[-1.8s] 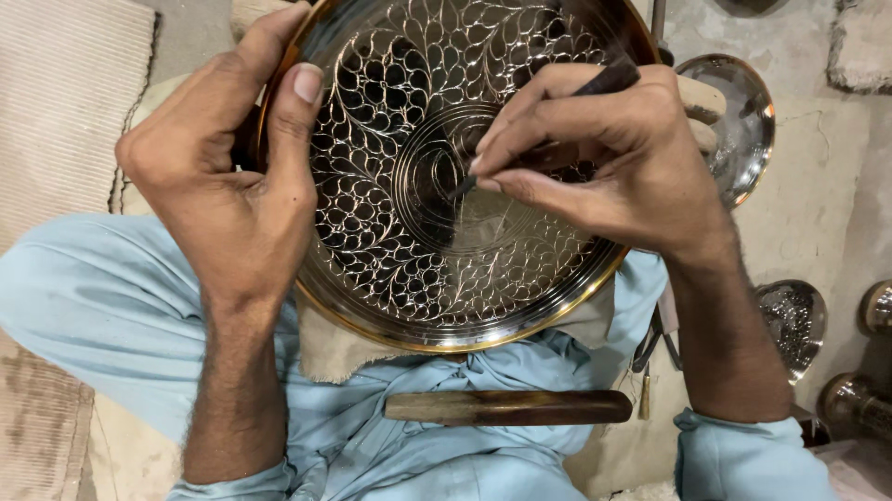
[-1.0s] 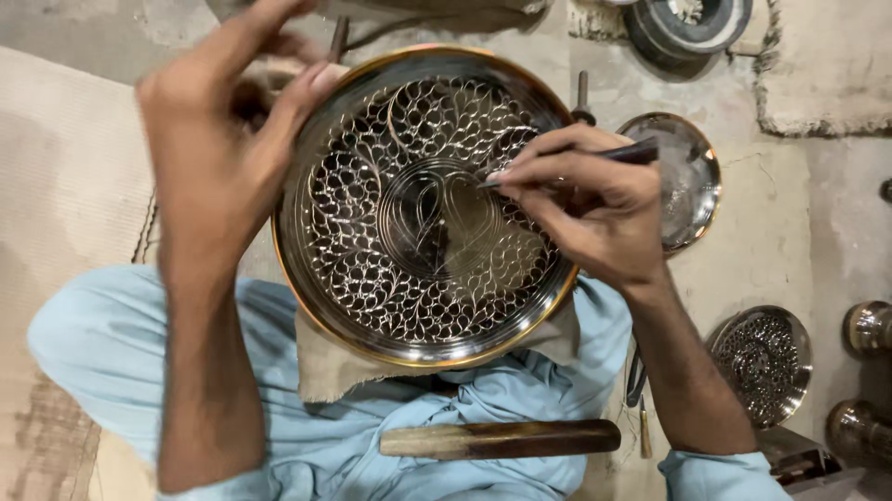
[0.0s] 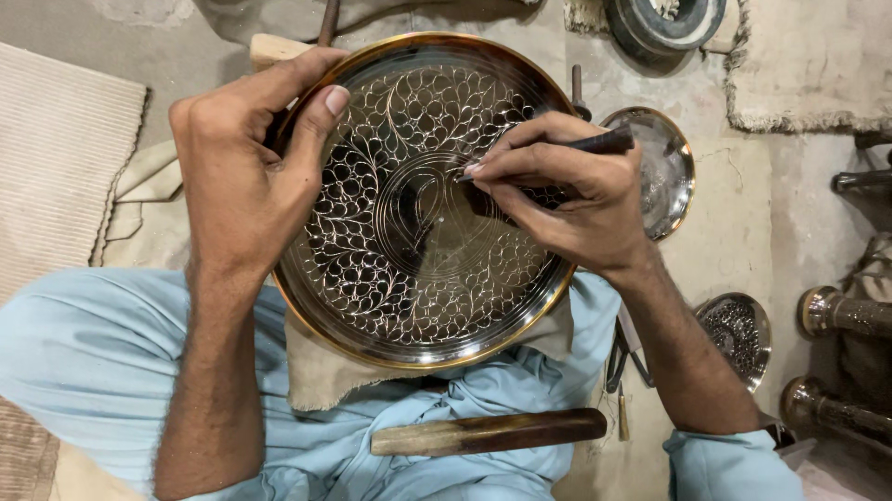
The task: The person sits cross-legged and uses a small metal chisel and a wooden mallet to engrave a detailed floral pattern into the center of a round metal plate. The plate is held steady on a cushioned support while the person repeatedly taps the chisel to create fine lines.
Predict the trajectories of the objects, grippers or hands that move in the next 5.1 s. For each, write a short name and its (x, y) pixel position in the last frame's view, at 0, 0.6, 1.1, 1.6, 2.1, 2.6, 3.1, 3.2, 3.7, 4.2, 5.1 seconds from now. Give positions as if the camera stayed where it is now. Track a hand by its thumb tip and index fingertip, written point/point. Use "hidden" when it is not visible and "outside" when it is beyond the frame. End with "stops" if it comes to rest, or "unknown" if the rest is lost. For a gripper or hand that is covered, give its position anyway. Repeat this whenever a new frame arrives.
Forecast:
small dark metal chisel: (549, 157) (548, 159) (547, 161) (544, 161) (551, 167) (557, 173) (558, 178) (560, 188) (561, 200) (560, 208) (552, 169)
left hand: (337, 86)/(336, 46) (331, 90)/(337, 54) (322, 95)/(331, 60) (322, 95)/(328, 59) (318, 101)/(328, 59) (323, 98)/(335, 63) (320, 99)/(337, 59) (322, 100)/(339, 61) (318, 100)/(331, 66) (319, 100)/(331, 76) (322, 109)/(334, 77)
right hand: (486, 183)/(484, 173) (485, 190)/(484, 178) (481, 189)/(480, 179) (478, 188)/(479, 179) (486, 190)/(484, 184) (490, 190)/(490, 185) (493, 195)/(498, 182) (495, 199)/(497, 188) (497, 203)/(500, 194) (502, 207)/(506, 195) (486, 191)/(488, 179)

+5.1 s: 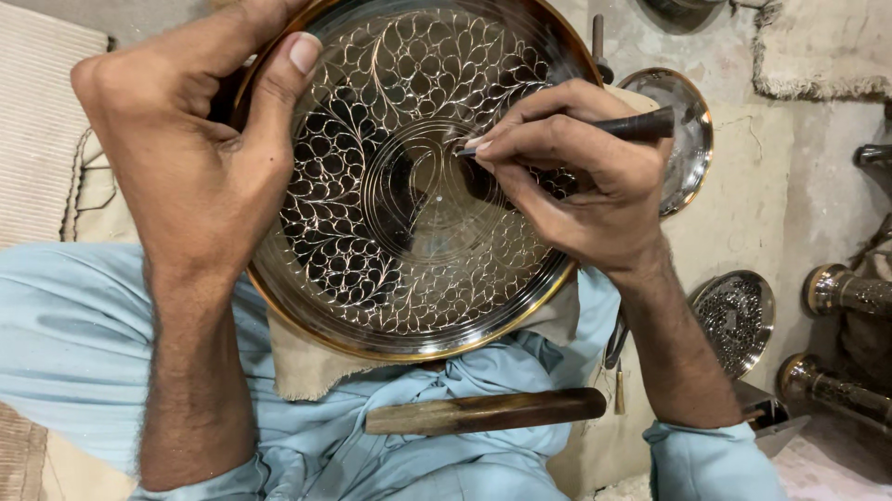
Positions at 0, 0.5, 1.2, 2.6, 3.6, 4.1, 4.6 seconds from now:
small dark metal chisel: (569, 136) (571, 139) (570, 162) (567, 211) (565, 159) (557, 135) (562, 136)
left hand: (285, 58)/(297, 14) (281, 56)/(293, 30) (268, 62)/(285, 38) (270, 64)/(280, 56) (264, 56)/(280, 29) (262, 54)/(280, 41) (261, 69)/(278, 42)
right hand: (489, 161)/(492, 148) (491, 160)/(493, 150) (493, 172)/(493, 159) (497, 209)/(502, 201) (494, 174)/(492, 165) (475, 159)/(474, 151) (481, 163)/(483, 153)

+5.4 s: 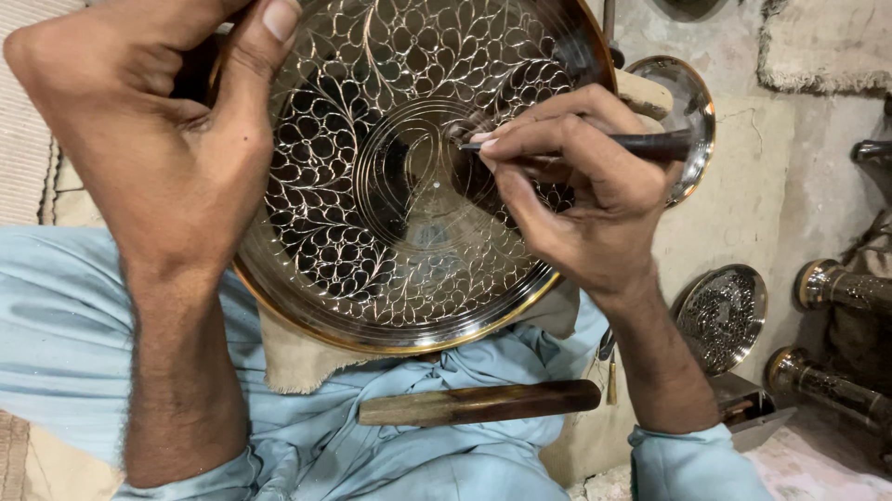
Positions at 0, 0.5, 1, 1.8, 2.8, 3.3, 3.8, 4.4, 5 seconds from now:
small dark metal chisel: (577, 146) (577, 168) (575, 187) (570, 206) (514, 187) (507, 177) (518, 175) (527, 186) (525, 170)
left hand: (255, 22)/(269, 8) (250, 36)/outside (257, 25)/(267, 7) (256, 45)/(262, 7) (223, 17)/outside (226, 3)/(243, 41) (227, 12)/(239, 61) (231, 15)/(229, 65) (246, 19)/(242, 76)
right hand: (498, 153)/(497, 143) (496, 169)/(498, 154) (500, 185)/(505, 172) (497, 200)/(505, 189) (448, 214)/(435, 204) (438, 207)/(435, 194) (445, 204)/(441, 191) (453, 214)/(452, 205) (449, 207)/(449, 194)

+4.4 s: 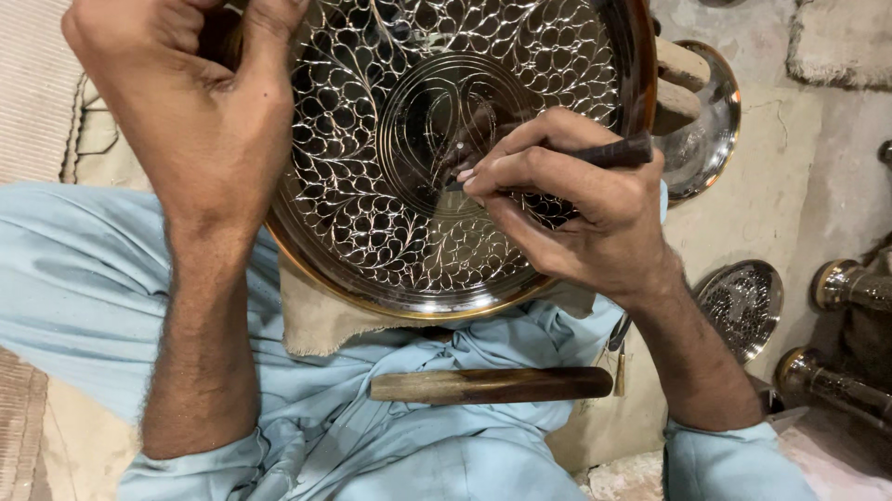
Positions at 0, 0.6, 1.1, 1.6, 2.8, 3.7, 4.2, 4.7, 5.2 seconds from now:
small dark metal chisel: (552, 166) (552, 149) (555, 147) (558, 163) (592, 204) (583, 207) (585, 207) (582, 212) (578, 224)
left hand: outside/(275, 36) outside/(286, 46) (293, 26)/(265, 83) (290, 30)/(291, 56) (312, 40)/outside (316, 48)/(296, 8) (311, 53)/(291, 7) stops
right hand: (477, 192)/(479, 181) (474, 184)/(476, 170) (480, 186)/(478, 174) (485, 196)/(484, 186) (520, 190)/(534, 169) (521, 187)/(533, 169) (519, 188)/(532, 174) (517, 197)/(528, 183) (511, 205)/(523, 191)

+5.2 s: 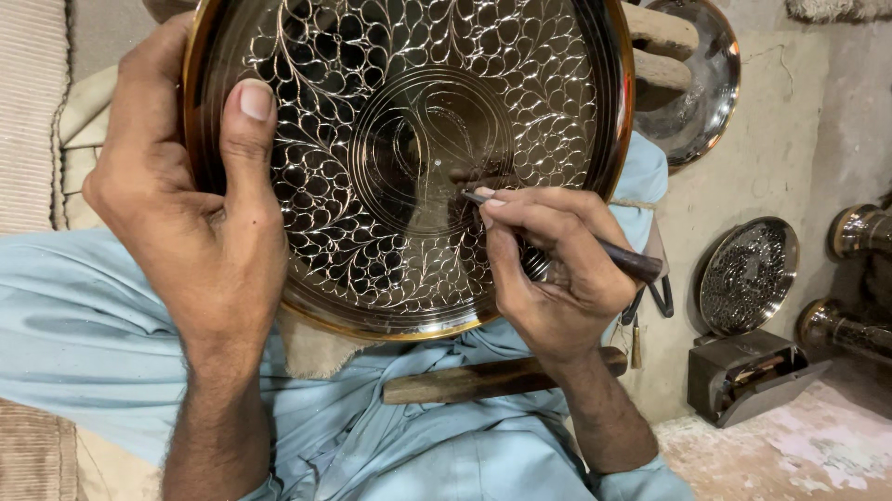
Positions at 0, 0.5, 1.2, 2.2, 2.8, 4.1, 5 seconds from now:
round engraved metal plate with gold rim: (413, 135) (415, 135) (415, 136) (409, 135) (412, 132) (413, 161) (388, 182)
small dark metal chisel: (563, 232) (563, 235) (561, 243) (563, 222) (561, 226) (639, 280) (548, 345)
left hand: (250, 100)/(222, 45) (252, 106)/(225, 43) (260, 94)/(226, 46) (248, 103)/(222, 49) (246, 104)/(218, 45) (255, 102)/(220, 40) (203, 117)/(194, 52)
right hand: (493, 215)/(502, 203) (491, 223)/(499, 211) (488, 231)/(491, 220) (499, 208)/(511, 193) (493, 211)/(501, 199) (581, 270)/(586, 265) (519, 376)/(522, 353)

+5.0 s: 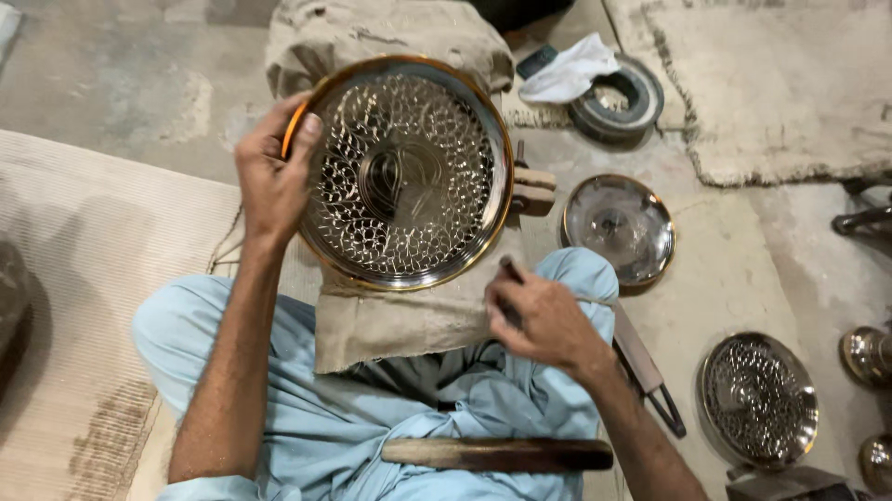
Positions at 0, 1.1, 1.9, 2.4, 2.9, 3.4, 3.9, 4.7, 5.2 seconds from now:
round engraved metal plate with gold rim: (399, 173) (418, 133) (427, 140) (425, 120) stops
small dark metal chisel: (510, 289) (431, 283) (335, 77) (401, 62) (423, 76) (441, 81) (445, 85) (439, 92) (445, 93)
wooden stick mallet: (496, 454) (496, 454) (496, 454) (490, 381) (522, 361) (638, 106) (597, 94) (592, 104) (602, 100)
left hand: (315, 120)/(317, 98) (420, 274)/(441, 269) (359, 108)/(329, 25) (402, 107)/(393, 12) (411, 116)/(429, 46) (417, 122)/(443, 53) (415, 126)/(442, 59) (414, 125)/(443, 61) (415, 126)/(446, 68)
right hand: (491, 316)/(493, 298) (458, 325)/(427, 327) (541, 159)/(544, 152) (526, 382)/(502, 360) (567, 370)/(551, 332) (587, 196)/(621, 128) (600, 162)/(616, 79) (610, 167)/(619, 85) (610, 175)/(614, 86)

